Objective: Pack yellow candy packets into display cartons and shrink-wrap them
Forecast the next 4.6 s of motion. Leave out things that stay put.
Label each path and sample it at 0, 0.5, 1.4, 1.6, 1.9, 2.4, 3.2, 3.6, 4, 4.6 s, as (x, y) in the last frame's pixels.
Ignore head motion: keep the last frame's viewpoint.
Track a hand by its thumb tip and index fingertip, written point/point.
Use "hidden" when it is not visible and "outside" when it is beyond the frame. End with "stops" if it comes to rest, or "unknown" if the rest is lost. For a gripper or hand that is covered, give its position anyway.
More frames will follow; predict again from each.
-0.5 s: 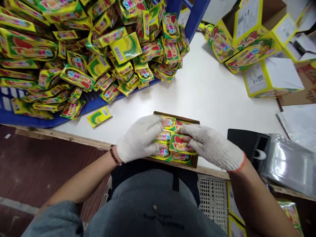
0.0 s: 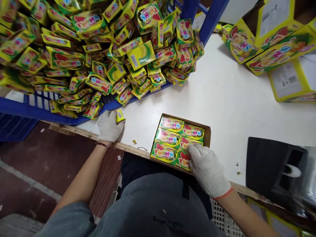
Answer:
yellow candy packet: (119, 117) (173, 129) (193, 133) (188, 128) (188, 128) (188, 128) hidden hidden hidden hidden
yellow candy packet: hidden hidden hidden hidden hidden (132, 70) (196, 99) (194, 123) (191, 126) (191, 126)
yellow candy packet: (141, 55) (141, 55) (141, 55) (141, 55) (141, 55) (141, 55) (141, 55) (141, 55) (163, 102) (167, 108)
left hand: (123, 121)/(116, 114) (170, 140)/(164, 117) (184, 129)/(185, 121) (162, 112)/(162, 107) (141, 81)/(137, 75) (135, 82)/(131, 69) (182, 104)/(179, 100) (171, 118)/(172, 115) (162, 106)/(157, 102) (167, 112)/(163, 104)
right hand: (193, 156)/(187, 152) (184, 152)/(182, 149) (200, 137)/(194, 136) (197, 137)/(193, 141) (190, 140)/(189, 141) (191, 128)/(187, 131) (191, 114)/(190, 102) (194, 123)/(189, 124) (185, 131)/(184, 117) (191, 130)/(186, 128)

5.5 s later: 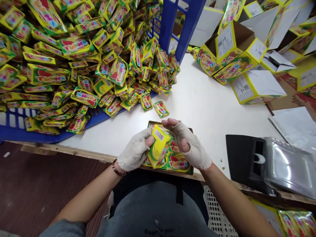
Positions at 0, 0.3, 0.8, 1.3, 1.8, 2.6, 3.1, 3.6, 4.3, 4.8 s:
yellow candy packet: (159, 145) (157, 147) (150, 158) (155, 160) (155, 160) (155, 160) hidden hidden hidden hidden
yellow candy packet: (146, 101) (146, 101) (146, 99) (157, 142) (158, 142) (155, 136) (154, 141) (155, 143) hidden hidden
yellow candy packet: (161, 109) (161, 109) (161, 109) (161, 109) (158, 106) (170, 118) (155, 128) stops
yellow candy packet: hidden hidden hidden (133, 111) (133, 111) (133, 111) (133, 111) (133, 111) (136, 110) (148, 139)
left hand: (159, 138)/(163, 135) (156, 120)/(156, 124) (146, 103)/(147, 97) (148, 136)/(148, 132) (158, 151)/(160, 140) (154, 144)/(154, 133) (161, 170)/(167, 158) (157, 160)/(150, 140) (135, 118)/(133, 114) unknown
right hand: (179, 140)/(165, 120) (166, 150)/(159, 146) (151, 157)/(151, 153) (174, 134)/(173, 127) (158, 114)/(159, 99) (172, 128)/(166, 115) (160, 138)/(153, 133) unknown

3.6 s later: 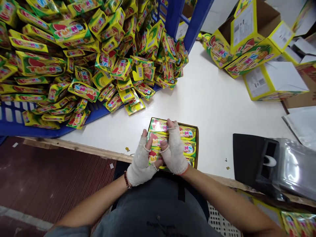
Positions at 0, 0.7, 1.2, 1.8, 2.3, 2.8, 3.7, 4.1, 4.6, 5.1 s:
yellow candy packet: (135, 107) (137, 105) (150, 138) (156, 157) stops
yellow candy packet: hidden hidden hidden hidden (118, 94) (126, 111) (181, 161) stops
yellow candy packet: hidden hidden hidden hidden hidden (137, 100) (146, 105) (163, 109) (188, 113) (182, 129)
left hand: (159, 158)/(152, 139) (136, 113)/(134, 109) unknown

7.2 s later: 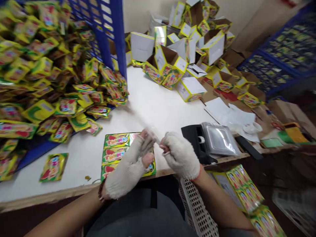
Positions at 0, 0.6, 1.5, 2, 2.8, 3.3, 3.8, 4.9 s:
clear plastic lid: (146, 125) (149, 125) (149, 126) (150, 125) (151, 127) (153, 128) (127, 144) (130, 158)
clear plastic lid: hidden hidden hidden hidden hidden (161, 124) (173, 117) (171, 111)
left hand: (150, 154)/(145, 131) (142, 154)/(146, 137) (143, 156)/(145, 138) (144, 157)/(146, 138) (147, 157)/(148, 139) (141, 146)/(147, 140) (114, 166)/(123, 162) unknown
right hand: (165, 145)/(162, 148) (144, 147)/(147, 155) (143, 149)/(147, 155) (144, 148)/(148, 155) (143, 148)/(148, 157) (145, 147)/(146, 152) (190, 129)/(194, 123) (149, 140)/(147, 136)

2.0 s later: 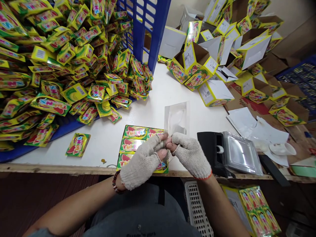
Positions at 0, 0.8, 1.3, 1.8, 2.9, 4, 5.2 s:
clear plastic lid: (176, 122) (177, 123) (177, 125) (148, 136) (146, 149) (157, 143) (156, 141)
clear plastic lid: hidden hidden (180, 123) (191, 118) (194, 110) stops
left hand: (167, 152)/(168, 133) (168, 152)/(169, 135) (161, 140)/(167, 135) (133, 153)/(141, 152) unknown
right hand: (167, 143)/(169, 151) (166, 143)/(169, 153) (166, 142)/(167, 148) (211, 133)/(216, 129) (167, 136)/(164, 132) (168, 138)/(165, 129) (161, 158)/(174, 139)

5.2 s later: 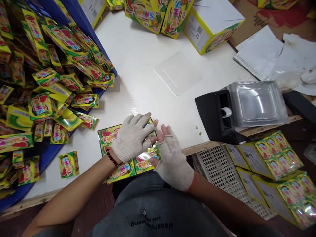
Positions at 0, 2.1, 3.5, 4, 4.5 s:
left hand: (156, 136)/(155, 124) (116, 137)/(110, 112) (156, 140)/(157, 125) (157, 140)/(157, 124) (157, 143)/(157, 126)
right hand: (152, 154)/(158, 130) (125, 105)/(123, 72) (275, 132)/(262, 130) (257, 140)/(257, 146) (227, 151)/(236, 161)

